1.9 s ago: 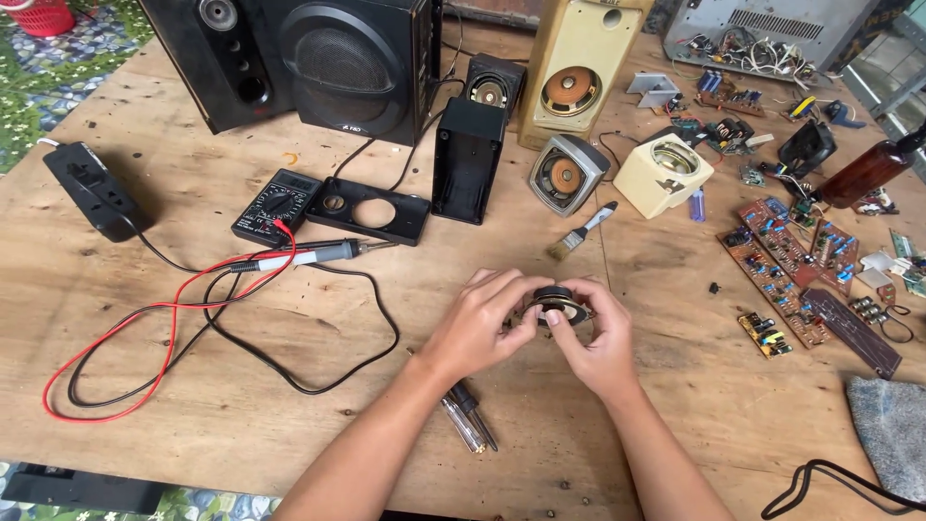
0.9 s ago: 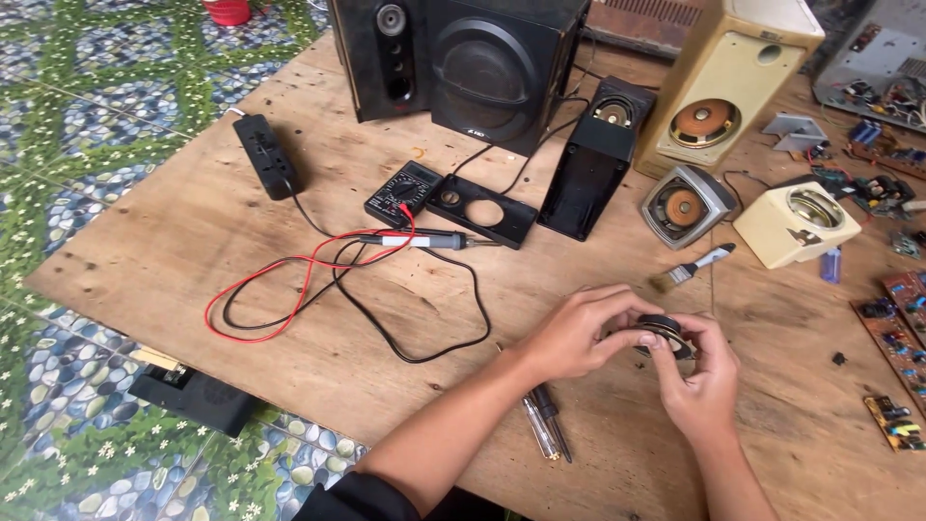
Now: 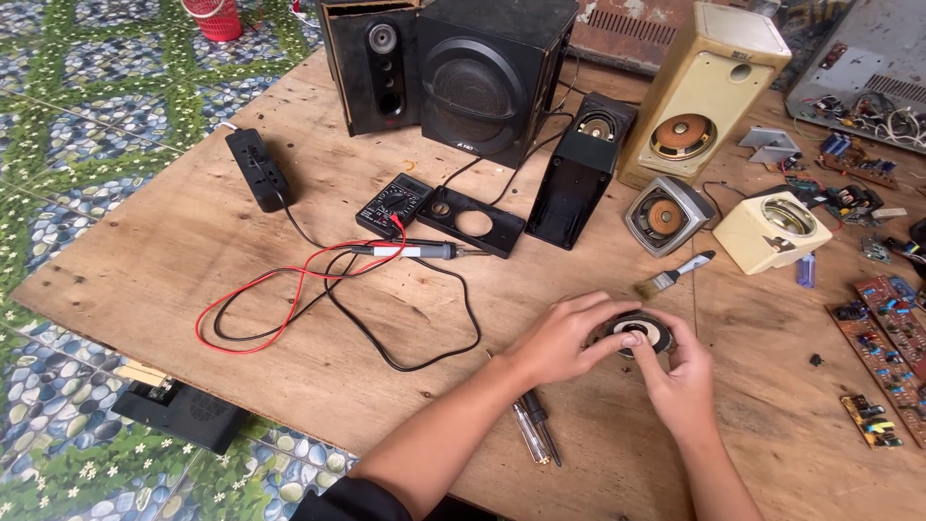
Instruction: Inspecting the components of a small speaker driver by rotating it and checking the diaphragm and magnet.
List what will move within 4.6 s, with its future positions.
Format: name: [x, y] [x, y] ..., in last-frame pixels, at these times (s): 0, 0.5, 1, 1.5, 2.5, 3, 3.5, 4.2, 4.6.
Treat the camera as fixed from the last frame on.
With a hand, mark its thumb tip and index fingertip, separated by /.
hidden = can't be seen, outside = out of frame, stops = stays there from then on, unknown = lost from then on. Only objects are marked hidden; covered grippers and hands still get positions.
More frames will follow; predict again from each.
left hand: [627, 340]/[642, 304] [629, 329]/[658, 312] [625, 324]/[651, 313] [628, 329]/[653, 318] [632, 329]/[659, 315] [630, 328]/[652, 319] [630, 332]/[652, 323] [625, 324]/[645, 315] [623, 320]/[640, 307]

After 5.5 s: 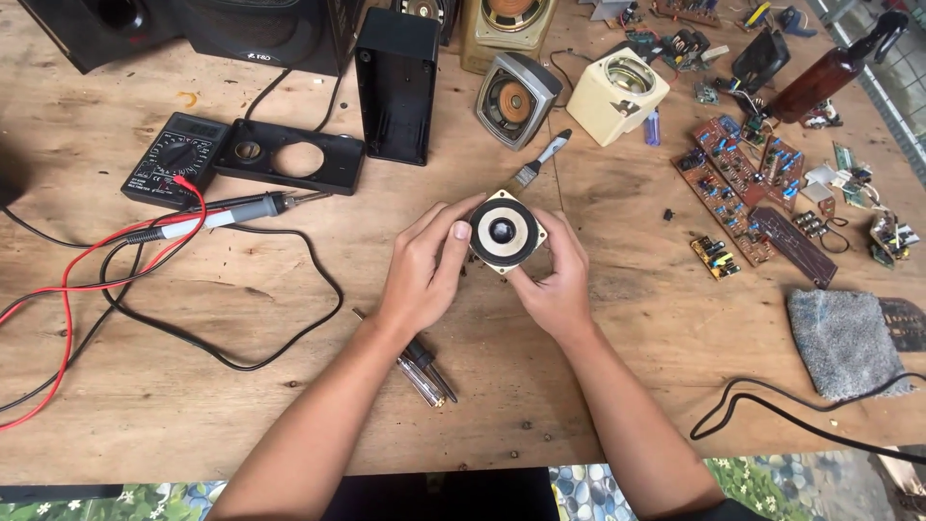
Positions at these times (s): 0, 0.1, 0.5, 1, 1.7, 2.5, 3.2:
small speaker driver with cream cone: [503, 232] [507, 228] [525, 221] [522, 220] [512, 215] [500, 221] [500, 222]
left hand: [458, 217]/[490, 192] [451, 216]/[485, 192] [485, 241]/[493, 207] [496, 244]/[493, 224] [492, 241]/[495, 233] [478, 239]/[475, 240] [479, 243]/[476, 242]
right hand: [495, 251]/[519, 211] [496, 248]/[527, 208] [508, 245]/[540, 201] [506, 243]/[536, 207] [500, 241]/[531, 201] [496, 245]/[517, 201] [495, 246]/[516, 207]

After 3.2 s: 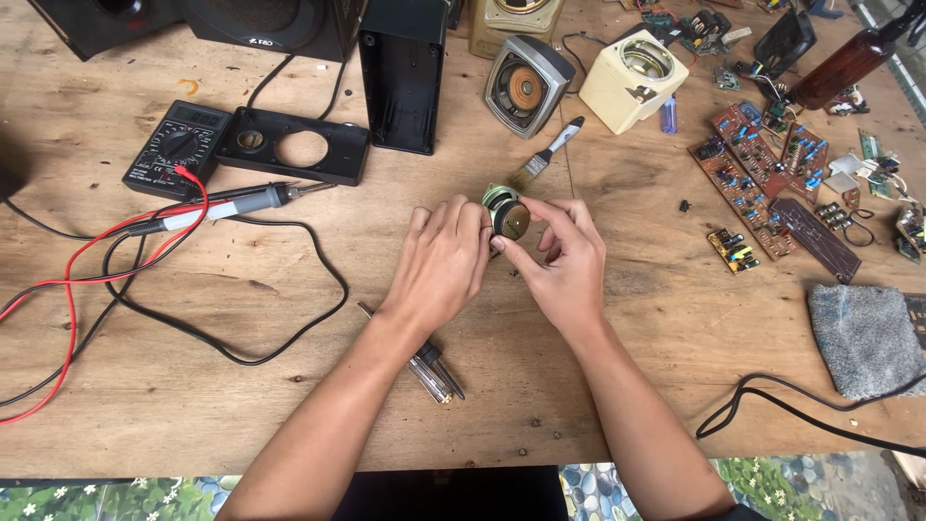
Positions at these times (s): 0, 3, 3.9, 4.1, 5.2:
small speaker driver with cream cone: [506, 214] [491, 189] [530, 221] [532, 218] [548, 207]
left hand: [485, 236]/[482, 235] [458, 202]/[460, 207] [505, 238]/[500, 238] [505, 238]/[502, 240] [504, 232]/[487, 186]

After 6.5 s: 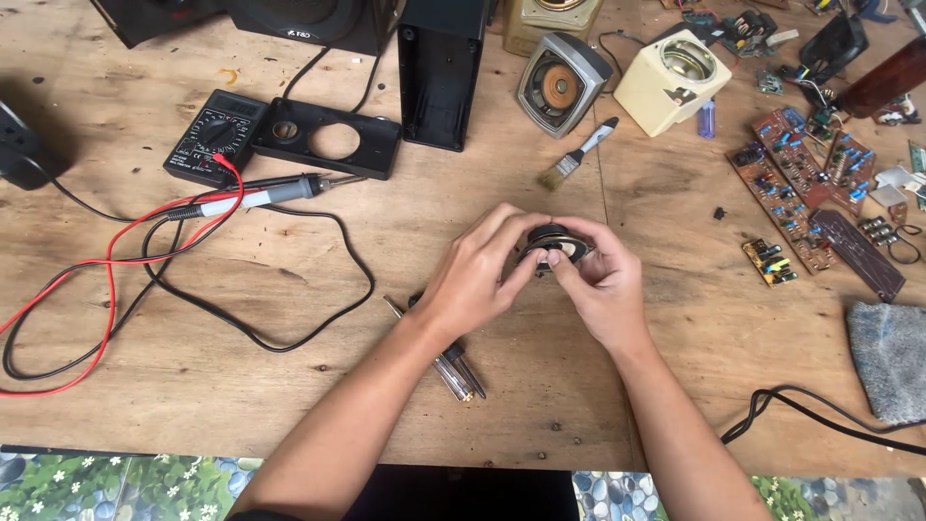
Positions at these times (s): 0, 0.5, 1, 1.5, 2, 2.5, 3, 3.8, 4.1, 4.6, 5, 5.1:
small speaker driver with cream cone: [554, 245] [550, 246] [591, 216] [575, 223] [578, 231] [536, 232] [528, 237] [544, 264] [545, 256] [578, 227] [568, 219] [570, 220]
bunch of small black screws: [513, 257] [513, 257] [513, 257] [513, 257] hidden hidden hidden hidden hidden [539, 250] hidden hidden
left hand: [537, 256]/[549, 224] [535, 254]/[544, 226] [509, 219]/[512, 189] [489, 222]/[504, 204] [528, 243]/[534, 215] [511, 228]/[517, 219] [503, 227]/[513, 221] [520, 257]/[520, 263] [518, 242]/[523, 247] [501, 199]/[524, 213] [552, 246]/[553, 230] [548, 238]/[551, 226]
right hand: [553, 255]/[559, 217] [549, 258]/[555, 221] [592, 223]/[606, 196] [580, 230]/[589, 206] [588, 221]/[597, 209] [569, 229]/[564, 239] [560, 226]/[563, 262] [572, 254]/[576, 288] [576, 247]/[577, 280] [606, 224]/[601, 256] [597, 222]/[585, 257] [597, 222]/[583, 257]

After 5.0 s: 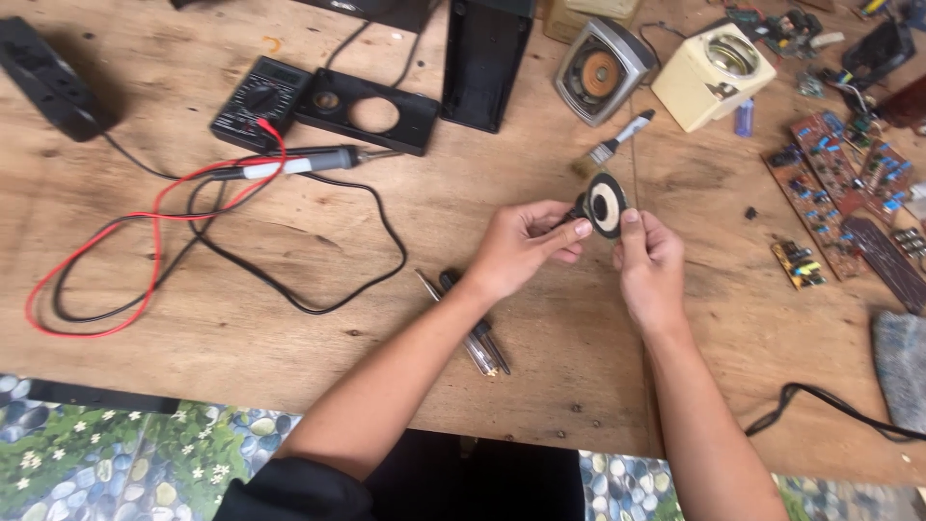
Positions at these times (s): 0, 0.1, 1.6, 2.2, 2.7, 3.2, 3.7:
small speaker driver with cream cone: [602, 205] [603, 207] [613, 208] [626, 219] [606, 220] [622, 202] [622, 216]
bunch of small black screws: hidden hidden hidden [595, 205] [578, 209] [538, 236] hidden
left hand: [585, 231]/[586, 216] [581, 223]/[584, 212] [604, 244]/[595, 234] [583, 209]/[595, 199] [570, 219]/[581, 211] [521, 221]/[542, 215] [542, 264]/[564, 202]
right hand: [630, 211]/[616, 244] [630, 211]/[614, 244] [640, 211]/[625, 234] [633, 223]/[630, 251] [632, 219]/[619, 243] [657, 207]/[634, 235] [656, 214]/[659, 250]

